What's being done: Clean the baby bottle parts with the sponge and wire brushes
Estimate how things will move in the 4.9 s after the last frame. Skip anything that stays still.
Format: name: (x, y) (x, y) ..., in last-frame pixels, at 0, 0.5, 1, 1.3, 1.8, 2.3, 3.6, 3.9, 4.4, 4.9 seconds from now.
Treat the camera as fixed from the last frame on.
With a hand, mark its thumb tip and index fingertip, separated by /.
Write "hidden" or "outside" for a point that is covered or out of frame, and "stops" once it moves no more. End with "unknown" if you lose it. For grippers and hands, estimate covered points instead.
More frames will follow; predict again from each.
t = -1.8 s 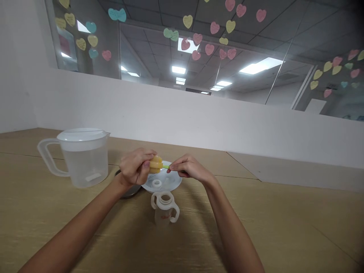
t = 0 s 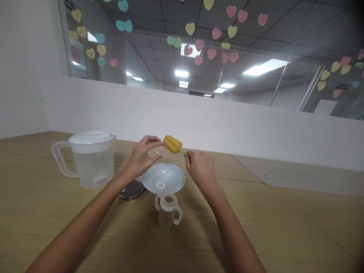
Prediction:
yellow sponge brush with green handle: (176, 146) (175, 149) (175, 150) (175, 149) (177, 148) (178, 148) (173, 145) (172, 151) (173, 156) (175, 154)
clear dome bottle cap: (156, 152) (138, 151) (136, 178) (136, 179) (138, 181) stops
clear silicone nipple: hidden hidden hidden hidden hidden (168, 182) (159, 143) (163, 148) (164, 152) (166, 152)
left hand: (162, 154)/(166, 145) (144, 152)/(137, 149) (135, 176)/(139, 169) (137, 177)/(141, 170) (155, 158)/(155, 152) (168, 184)/(172, 180) (160, 147)/(157, 144) (157, 154)/(162, 152) (155, 159)/(167, 156) (159, 157)/(165, 153)
right hand: (188, 156)/(188, 161) (189, 157)/(190, 164) (189, 157)/(190, 164) (189, 157)/(190, 164) (191, 156)/(192, 164) (192, 156)/(192, 163) (185, 155)/(186, 166) (184, 159)/(184, 168) (185, 162)/(186, 172) (187, 160)/(189, 168)

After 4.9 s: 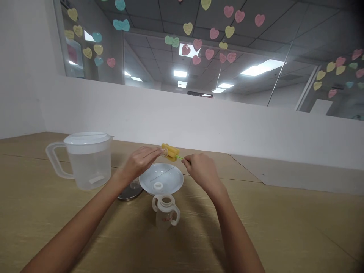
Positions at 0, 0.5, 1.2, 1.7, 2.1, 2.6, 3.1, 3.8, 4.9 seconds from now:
yellow sponge brush with green handle: (173, 154) (167, 152) (161, 162) (161, 165) (162, 162) (162, 164) (163, 162) (164, 161) (164, 151)
clear silicone nipple: (164, 152) (157, 146) (157, 153) (156, 155) (155, 151) (159, 155) (156, 153) (151, 151) (154, 151)
left hand: (157, 157)/(163, 153) (153, 148)/(151, 149) (155, 153)/(155, 152) (156, 155)/(150, 158) (155, 153)/(149, 156) (158, 157)/(154, 158) (157, 156)/(153, 157) (152, 153)/(145, 159) (157, 151)/(150, 163)
right hand: (185, 160)/(187, 168) (179, 160)/(182, 165) (174, 165)/(178, 170) (175, 166)/(179, 171) (177, 165)/(181, 170) (177, 166)/(181, 170) (178, 165)/(181, 170) (179, 164)/(182, 170) (178, 159)/(182, 164)

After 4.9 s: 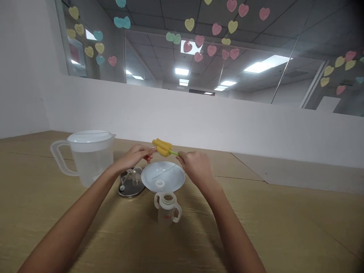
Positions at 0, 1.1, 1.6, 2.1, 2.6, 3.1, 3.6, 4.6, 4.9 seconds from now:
yellow sponge brush with green handle: (166, 149) (173, 145) (172, 146) (176, 145) (165, 152) (165, 153) (165, 154) (165, 152) (170, 149)
clear silicone nipple: (155, 149) hidden hidden (137, 170) stops
white bottle collar ring: (160, 184) (160, 184) (161, 181) (147, 143) (150, 149) (154, 149) (153, 152) (151, 150) (147, 144)
left hand: (158, 149)/(152, 161) (156, 169)/(154, 168) (164, 187)/(163, 186) (148, 149)/(150, 138) (154, 144)/(159, 151) (156, 152)/(158, 147) (156, 152)/(158, 151) (154, 144)/(158, 149) (152, 151)/(156, 139)
right hand: (179, 157)/(183, 162) (188, 154)/(190, 158) (187, 153)/(189, 159) (189, 153)/(192, 161) (179, 156)/(180, 155) (179, 156)/(180, 159) (178, 158)/(180, 160) (180, 157)/(182, 159) (185, 155)/(189, 159)

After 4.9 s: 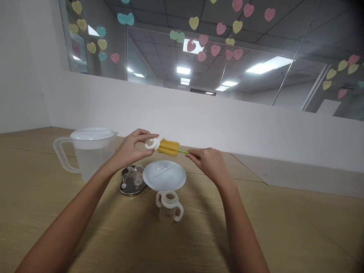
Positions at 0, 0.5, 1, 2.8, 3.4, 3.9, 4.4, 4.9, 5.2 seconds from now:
yellow sponge brush with green handle: (173, 149) (169, 143) (168, 144) (176, 145) stops
white bottle collar ring: (152, 143) (155, 149) (156, 150) (130, 179) (131, 180) (131, 180) (139, 173) (139, 178) (139, 178)
left hand: (156, 150)/(159, 138) (158, 155)/(150, 123) (159, 155)/(152, 127) (139, 175)/(137, 164) (162, 217)/(178, 194) (131, 183)/(129, 178) (136, 177)/(132, 174) (135, 184)/(135, 180) (135, 182)/(137, 177)
right hand: (188, 154)/(192, 159) (183, 153)/(184, 156) (183, 153)/(185, 159) (189, 154)/(191, 160) (192, 152)/(193, 157) stops

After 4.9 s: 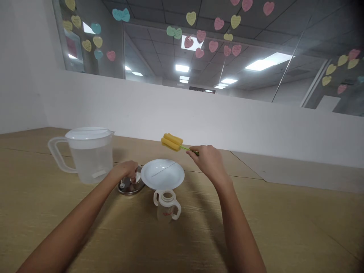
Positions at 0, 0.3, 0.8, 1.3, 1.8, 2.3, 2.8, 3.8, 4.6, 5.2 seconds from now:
yellow sponge brush with green handle: (175, 143) (175, 143) (175, 144) (176, 148) (177, 147) (183, 134) (166, 147) (164, 157) (160, 153) (161, 151)
baby bottle with white handles: (166, 206) (166, 206) (166, 206) (166, 206) (166, 205) (154, 158) (147, 150) stops
left hand: (133, 183)/(133, 179) (132, 182)/(134, 176) (134, 184)/(136, 178) (138, 175)/(139, 161) (160, 212)/(179, 196) (154, 166)/(159, 150) (154, 153)/(154, 138) (156, 153)/(165, 149) (152, 155)/(156, 146) (154, 156)/(160, 146)
right hand: (189, 151)/(189, 154) (189, 151)/(189, 156) (188, 152)/(191, 159) (190, 153)/(192, 159) (190, 153)/(191, 158) (198, 146)/(198, 151) (181, 156)/(185, 165) (172, 163)/(176, 168) (178, 158)/(178, 167) (175, 151)/(176, 162)

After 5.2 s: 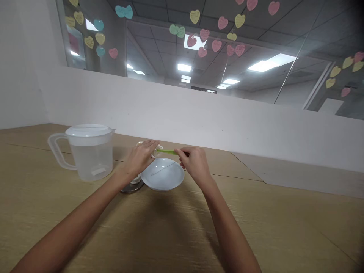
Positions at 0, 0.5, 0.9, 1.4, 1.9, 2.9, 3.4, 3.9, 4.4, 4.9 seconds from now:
yellow sponge brush with green handle: (162, 150) (160, 153) (155, 149) (155, 145) (176, 144) (192, 153) (191, 173) (184, 177) (183, 172) (183, 172)
baby bottle with white handles: (148, 149) (147, 151) (147, 152) (139, 148) (143, 150) (155, 148) (177, 202) (176, 204) (175, 206) (175, 207)
left hand: (154, 155)/(161, 145) (154, 155)/(159, 147) (153, 157)/(157, 147) (145, 152)/(149, 141) (147, 153)/(152, 141) (161, 155)/(156, 133) (184, 209)/(186, 184) (183, 212)/(184, 189) (179, 216)/(184, 196) (148, 155)/(149, 150)
right hand: (176, 150)/(177, 162) (172, 157)/(171, 158) (174, 153)/(169, 153) (185, 145)/(187, 153) (212, 135)/(212, 144) (216, 139)/(218, 148) (208, 165)/(210, 169) (195, 191)/(196, 190) (190, 192)/(193, 194) (194, 180)/(197, 182)

